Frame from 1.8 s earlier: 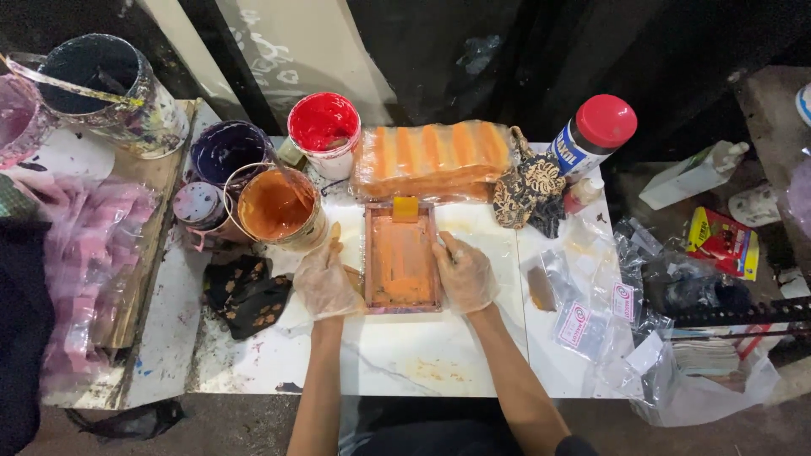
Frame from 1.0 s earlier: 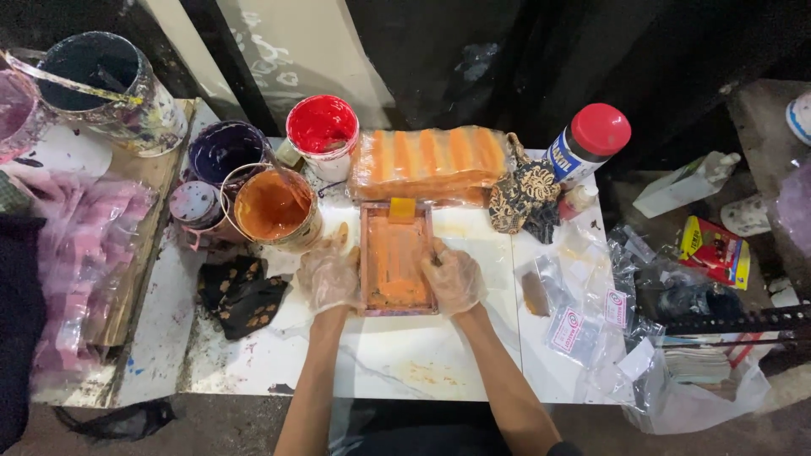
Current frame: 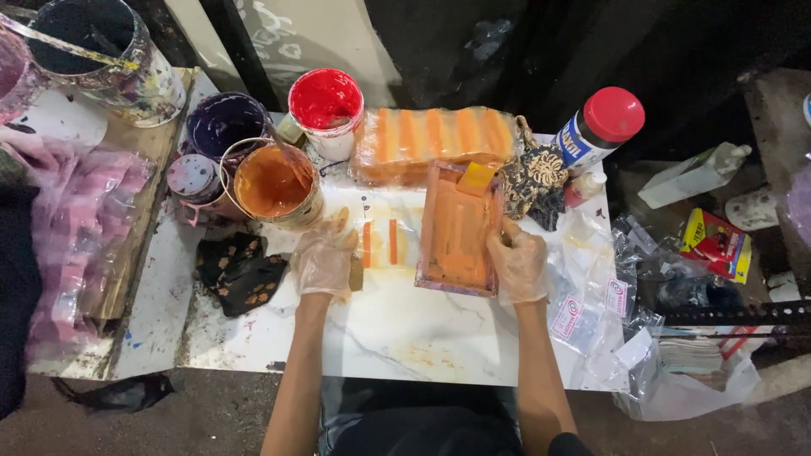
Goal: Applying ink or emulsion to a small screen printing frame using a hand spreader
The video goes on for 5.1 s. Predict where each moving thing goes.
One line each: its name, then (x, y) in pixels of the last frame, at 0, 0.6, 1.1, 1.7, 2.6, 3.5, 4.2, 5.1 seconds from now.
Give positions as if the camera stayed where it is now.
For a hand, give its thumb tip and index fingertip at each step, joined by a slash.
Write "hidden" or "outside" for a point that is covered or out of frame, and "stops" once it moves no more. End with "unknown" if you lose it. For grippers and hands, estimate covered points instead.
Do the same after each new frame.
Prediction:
small wooden screen printing frame: (460, 228) (421, 246) stops
small yellow squeegee: (475, 179) (429, 198) (426, 198) (426, 198) (426, 214) (410, 245) (424, 239) (419, 277)
left hand: (354, 235)/(342, 226) (357, 234)/(342, 227) (357, 233)/(346, 225) (342, 230)/(338, 225) (391, 243)/(384, 242) stops
right hand: (490, 237)/(492, 226) (451, 241)/(454, 243) (451, 242)/(452, 244) (455, 230)/(466, 221) (429, 221)/(429, 220) (413, 243)/(415, 255) (425, 231)/(427, 237) (427, 279)/(424, 284)

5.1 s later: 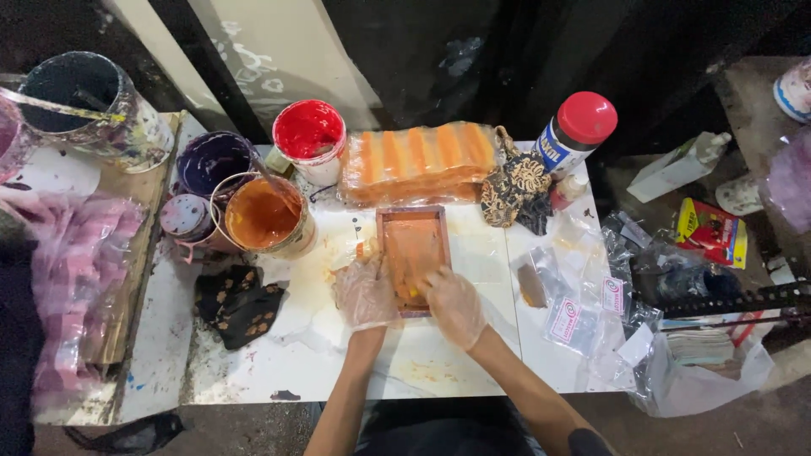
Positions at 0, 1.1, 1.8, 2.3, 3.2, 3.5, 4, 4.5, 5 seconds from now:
small yellow squeegee: (417, 290) (408, 232) (423, 247) (411, 289) (420, 258) (419, 252) (419, 230) (412, 259) (411, 284)
right hand: (425, 291)/(422, 297) (403, 238)/(406, 239) (418, 249)/(422, 250) (418, 297)/(418, 301) (422, 262)/(426, 259) (420, 260)/(418, 258) (417, 230)/(419, 236) (413, 258)/(415, 263) (416, 280)/(419, 289)

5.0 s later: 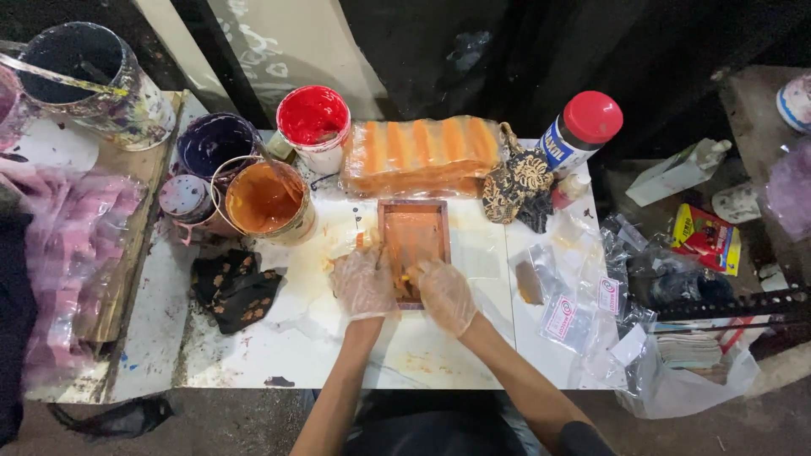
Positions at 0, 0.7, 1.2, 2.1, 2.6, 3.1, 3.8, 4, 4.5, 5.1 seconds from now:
small wooden screen printing frame: (414, 253) (416, 257) (416, 255) (413, 255) (414, 256) (424, 255) (503, 224) (473, 234) (435, 256) (437, 256)
small yellow squeegee: (408, 277) (417, 206) (418, 207) (418, 207) (418, 207) (432, 203) (522, 164) (488, 181) (441, 205) (442, 207)
left hand: (385, 250)/(381, 253) (385, 252)/(381, 255) (385, 257)/(379, 257) (343, 242)/(336, 251) (345, 240)/(341, 245) (341, 244)/(335, 244) (346, 246)/(339, 251) (346, 247)/(342, 253) stops
right hand: (413, 274)/(416, 283) (421, 204)/(419, 198) (444, 229)/(445, 223) (438, 242)/(443, 232) (444, 245)/(446, 235) (448, 244)/(453, 233) (538, 220)/(543, 201) (496, 232)/(502, 213) (462, 243)/(466, 240) (465, 244)/(468, 239)

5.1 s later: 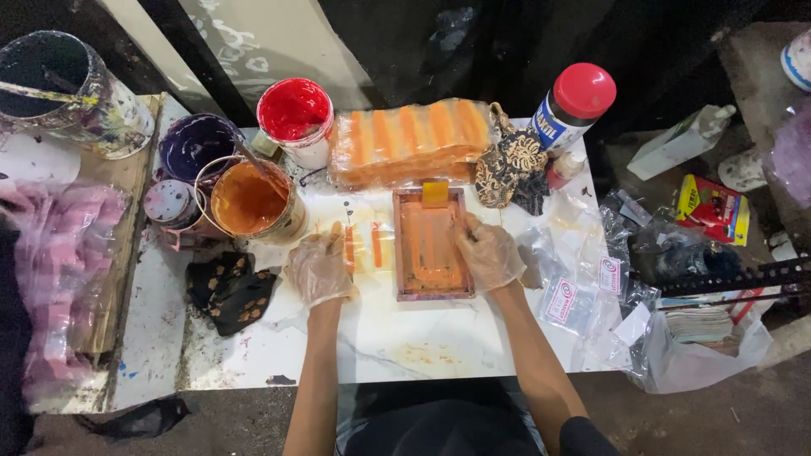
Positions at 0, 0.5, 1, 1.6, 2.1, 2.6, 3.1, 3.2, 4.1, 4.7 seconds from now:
small yellow squeegee: (435, 194) (435, 194) (435, 194) (440, 200) (430, 266) (423, 238) (449, 217) (440, 216) (426, 240) (438, 221)
left hand: (344, 240)/(340, 243) (335, 239)/(332, 237) (404, 237)/(396, 239) stops
right hand: (461, 230)/(464, 225) (462, 230)/(473, 218) (451, 183)/(447, 169) (439, 206)/(444, 208) (433, 270)/(433, 274) (426, 232)/(419, 236) (440, 222)/(439, 223) (441, 214)/(442, 217) (423, 241)/(420, 242) (438, 221)/(444, 227)

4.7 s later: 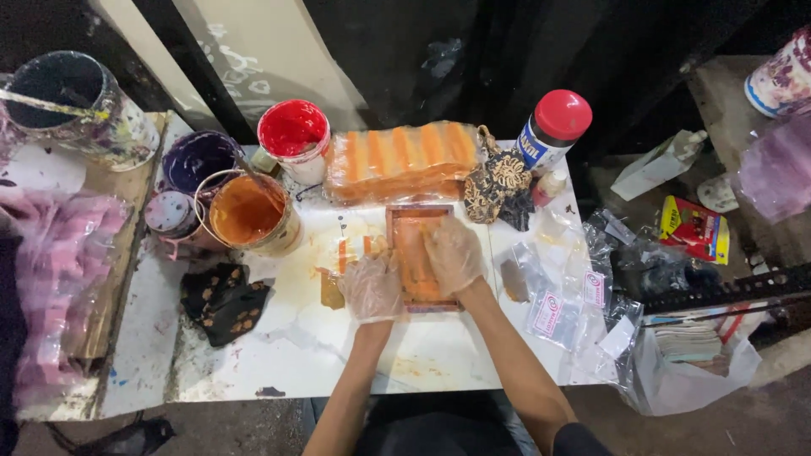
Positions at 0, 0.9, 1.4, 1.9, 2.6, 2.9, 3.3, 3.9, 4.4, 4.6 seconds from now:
small yellow squeegee: (428, 236) (418, 266) (435, 224) (420, 279) (427, 284) (434, 225) (419, 282) (421, 269) (438, 236) (430, 265)
right hand: (429, 236)/(434, 241) (419, 267)/(421, 270) (432, 229)/(437, 230) (427, 287)/(432, 287) (432, 288)/(428, 292) (435, 232)/(437, 232) (421, 287)/(425, 293) (429, 270)/(426, 274) (430, 230)/(439, 239) (424, 275)/(429, 273)

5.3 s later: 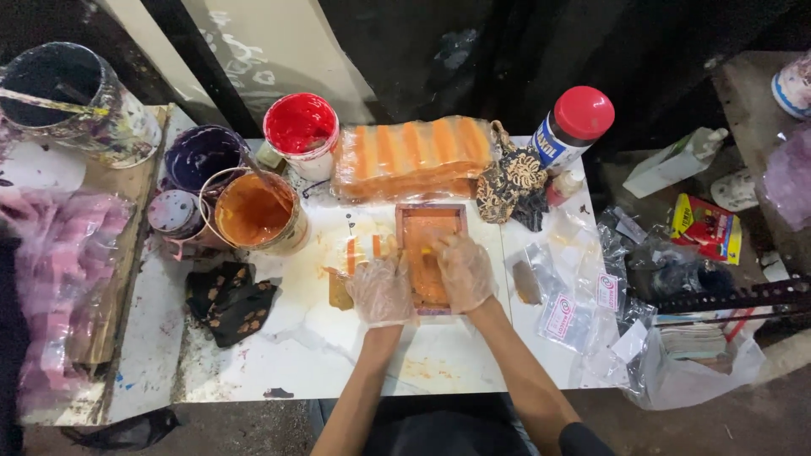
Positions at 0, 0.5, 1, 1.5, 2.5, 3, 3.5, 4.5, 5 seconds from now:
small wooden screen printing frame: (435, 258) (433, 259) (433, 260) (433, 258) (432, 260) (438, 256) (495, 244) (452, 259) (450, 259)
small yellow squeegee: (430, 251) (429, 282) (429, 212) (434, 210) (434, 210) (442, 207) (496, 187) (453, 210) (452, 210)
clear plastic sheet with orange stripes: (376, 248) (376, 248) (376, 248) (376, 248) (376, 248) (376, 248) (393, 266) (386, 262) (387, 264)
left hand: (407, 254)/(400, 260) (403, 253)/(398, 260) (405, 260)/(399, 266) (380, 258)/(373, 251) (335, 246)/(330, 247) (335, 249)/(329, 245) (340, 255)/(335, 260) (329, 250)/(322, 243) (342, 249)/(331, 241)
right hand: (433, 250)/(429, 252) (432, 284)/(438, 290) (432, 211)/(435, 209) (465, 241)/(466, 229) (459, 246)/(468, 235) (466, 249)/(471, 236) (516, 232)/(525, 214) (482, 247)/(483, 239) (483, 247)/(486, 239)

